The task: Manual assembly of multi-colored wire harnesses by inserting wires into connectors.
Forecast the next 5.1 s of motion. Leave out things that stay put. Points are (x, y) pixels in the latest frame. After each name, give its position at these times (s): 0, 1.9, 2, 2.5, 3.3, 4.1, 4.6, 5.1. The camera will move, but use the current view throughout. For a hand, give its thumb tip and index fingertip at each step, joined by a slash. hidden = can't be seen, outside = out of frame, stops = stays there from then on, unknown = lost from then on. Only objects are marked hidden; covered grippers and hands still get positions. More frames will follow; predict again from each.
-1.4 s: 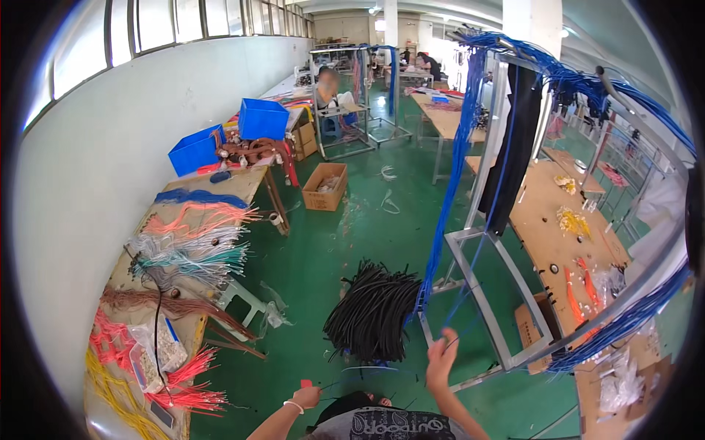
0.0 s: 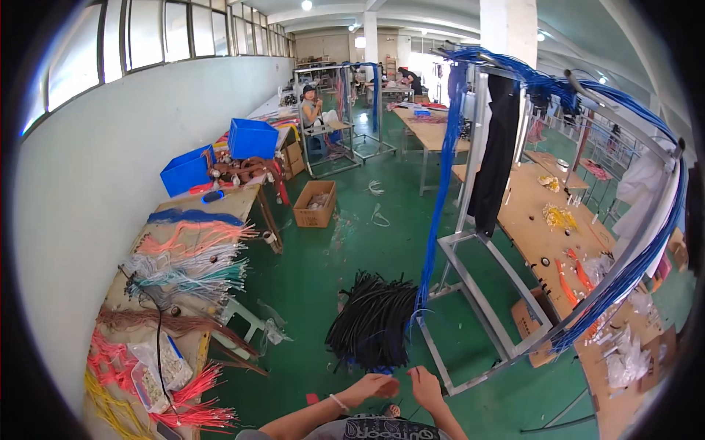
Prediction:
bunch of multi-colored wires: (403, 374) hidden hidden outside outside outside outside outside
right hand: (413, 370)/(414, 367) (380, 431)/(371, 428) (362, 430)/(354, 427) (311, 427)/(304, 427) (299, 438)/(292, 439) outside (262, 436)/outside (254, 437)/(248, 437)

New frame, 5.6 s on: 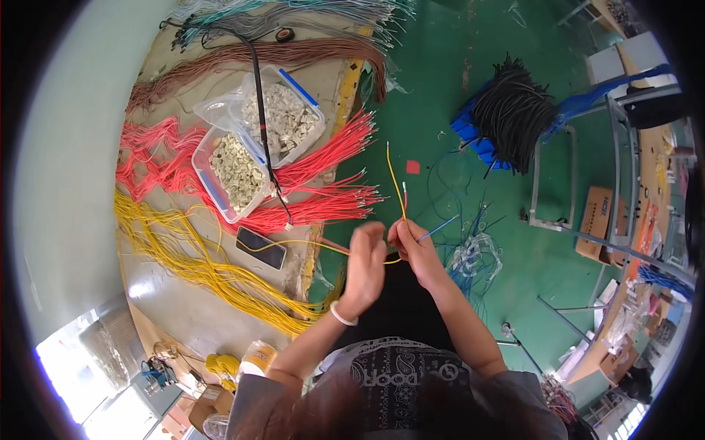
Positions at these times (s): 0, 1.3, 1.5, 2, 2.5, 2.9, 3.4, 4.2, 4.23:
bunch of multi-colored wires: (401, 240) (414, 176) (406, 173) (408, 161) (431, 182) (400, 163) (446, 141) (426, 122) (424, 119)
left hand: (384, 235)/(383, 227) (409, 199)/(411, 182) (399, 187)/(400, 175) (406, 172)/(406, 163) (339, 156)/(336, 151) (376, 160)/(374, 160) (436, 143)/(433, 135) (379, 85)/(377, 79) (380, 86)/(379, 79)
right hand: (400, 222)/(389, 239) (420, 148)/(419, 158) (419, 143)/(415, 150) (407, 141)/(400, 151) (447, 143)/(442, 152) (419, 116)/(397, 122) (484, 125)/(474, 131) (448, 87)/(434, 90) (441, 84)/(426, 86)

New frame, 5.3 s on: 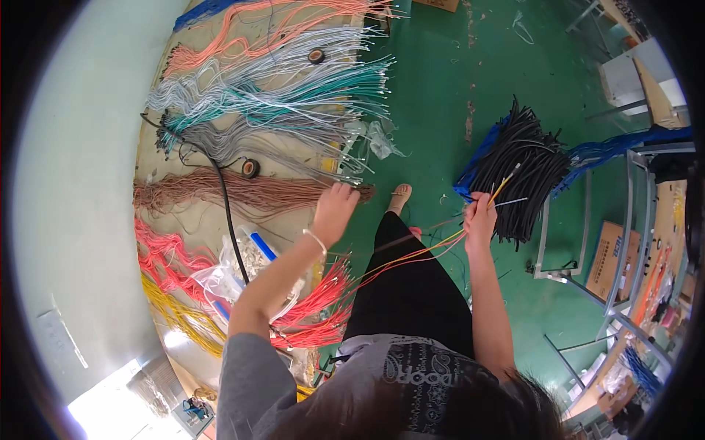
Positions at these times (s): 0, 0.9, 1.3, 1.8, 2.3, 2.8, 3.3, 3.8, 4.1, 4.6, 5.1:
bunch of multi-colored wires: (446, 242) (413, 184) (398, 172) (386, 158) (396, 163) (402, 165) (374, 144) (395, 152) (398, 157) (397, 157) (369, 123)
left hand: (353, 209)/(353, 204) (338, 116)/(339, 108) (341, 113)/(340, 109) (380, 129)/(384, 132) (316, 135)/(316, 129) (322, 156)/(322, 148) (364, 140)/(358, 138) (344, 10)/(345, 10) (360, 10)/(358, 9) outside (355, 78)/(354, 78)
right hand: (486, 194)/(475, 198) (436, 147)/(423, 160) (419, 137)/(408, 150) (390, 119)/(379, 124) (432, 120)/(419, 120) (436, 128)/(423, 129) (395, 107)/(380, 113) (419, 124)/(408, 129) (418, 133)/(408, 138) (417, 133)/(407, 137) (386, 100)/(375, 101)

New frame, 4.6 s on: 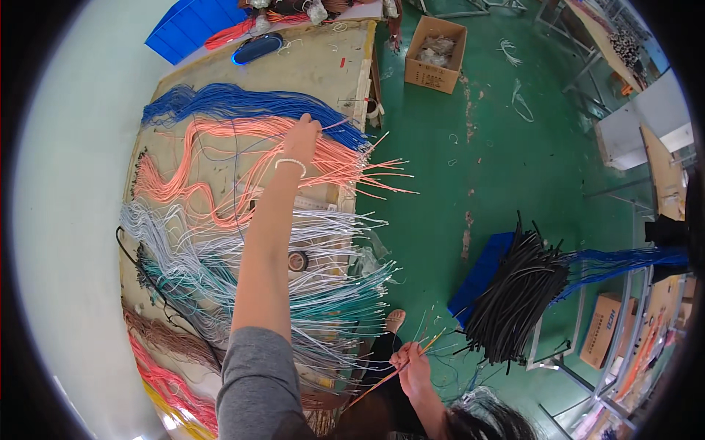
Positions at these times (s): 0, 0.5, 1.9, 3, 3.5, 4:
bunch of multi-colored wires: (394, 373) (367, 380) outside outside outside outside
left hand: (314, 134)/(318, 127) (350, 329)/(348, 324) (325, 432)/(326, 429) outside outside outside
right hand: (415, 340)/(405, 349) (385, 348)/(373, 345) (340, 427)/(332, 424) outside unknown

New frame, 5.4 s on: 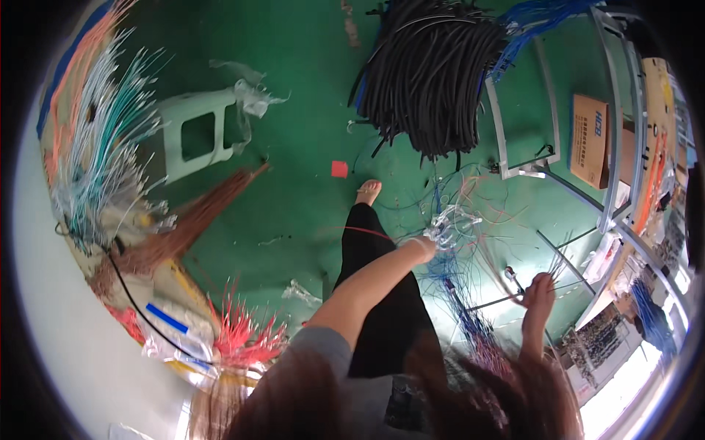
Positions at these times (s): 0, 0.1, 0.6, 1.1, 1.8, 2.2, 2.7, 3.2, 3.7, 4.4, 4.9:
bunch of multi-colored wires: (501, 284) (489, 279) (436, 239) (471, 262) (434, 425) outside outside outside outside outside outside
black sleeve tube: hidden hidden (363, 58) (408, 116) (453, 439) outside outside outside outside outside outside
left hand: (427, 252)/(429, 250) (410, 213)/(409, 210) (353, 86)/(350, 80) (400, 170)/(390, 180) (435, 431)/(441, 425) outside outside outside outside outside outside
right hand: (549, 274)/(538, 282) (533, 271)/(522, 279) (490, 294)/(481, 299) (475, 292)/(466, 291) (424, 425)/(428, 421) outside outside outside outside outside outside

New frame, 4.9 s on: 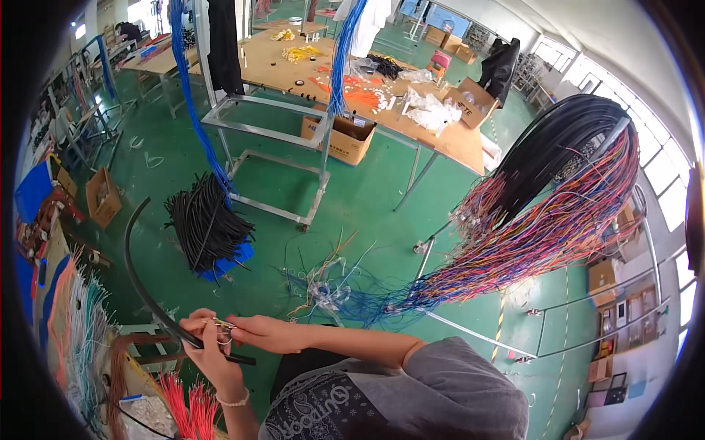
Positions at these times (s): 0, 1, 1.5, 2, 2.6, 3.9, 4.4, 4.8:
bunch of multi-colored wires: (226, 328) (235, 307) (251, 330) (248, 340) (242, 352) (232, 354) (233, 356) (233, 348)
black sleeve tube: (145, 297) (180, 290) (172, 329) (177, 330) (179, 336) (179, 330) (172, 330) (170, 326)
left hand: (208, 322)/(204, 323) (209, 302)/(218, 303) (150, 313)/(157, 311) (152, 317)/(162, 314) (155, 320)/(163, 319) (152, 313)/(162, 312) (143, 309)/(156, 310) (157, 308)/(162, 302)
right hand: (233, 333)/(238, 338) (247, 315)/(249, 312) (255, 334)/(259, 340) (255, 345)/(257, 344) (252, 356)/(242, 356) (237, 356)/(228, 360) (235, 359)/(232, 368) (235, 352)/(231, 359)

